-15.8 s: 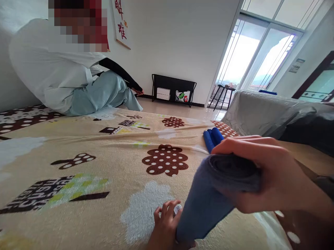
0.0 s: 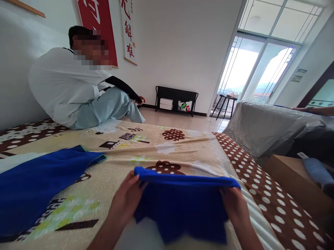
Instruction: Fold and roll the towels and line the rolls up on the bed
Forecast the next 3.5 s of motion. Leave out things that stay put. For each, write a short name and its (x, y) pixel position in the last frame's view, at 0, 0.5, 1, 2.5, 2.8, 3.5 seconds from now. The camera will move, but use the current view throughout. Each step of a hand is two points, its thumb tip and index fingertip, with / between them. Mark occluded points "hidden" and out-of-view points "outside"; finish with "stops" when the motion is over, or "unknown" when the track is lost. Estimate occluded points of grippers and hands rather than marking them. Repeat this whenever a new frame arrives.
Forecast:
royal blue towel with white tag: (183, 205) (171, 197) (175, 202) (167, 206) (166, 199) (165, 195)
right hand: (230, 186)/(230, 186) (233, 223)/(230, 216) (236, 209)/(237, 208) (225, 181)/(228, 184) (227, 177)/(229, 180) (222, 171)/(225, 175)

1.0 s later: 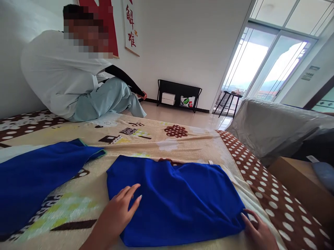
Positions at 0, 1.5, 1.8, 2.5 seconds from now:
royal blue towel with white tag: (177, 201) (169, 206) (168, 199) (167, 195)
left hand: (140, 195)/(140, 185) (113, 167)/(109, 168) (110, 159)/(109, 162) (113, 157)/(110, 160)
right hand: (243, 213)/(243, 212) (230, 183)/(233, 186) (232, 178)/(234, 181) (227, 172)/(229, 175)

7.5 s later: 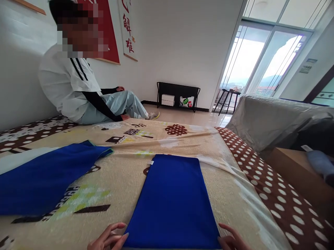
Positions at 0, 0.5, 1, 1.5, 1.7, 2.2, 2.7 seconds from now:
royal blue towel with white tag: hidden hidden (173, 202) (172, 187) stops

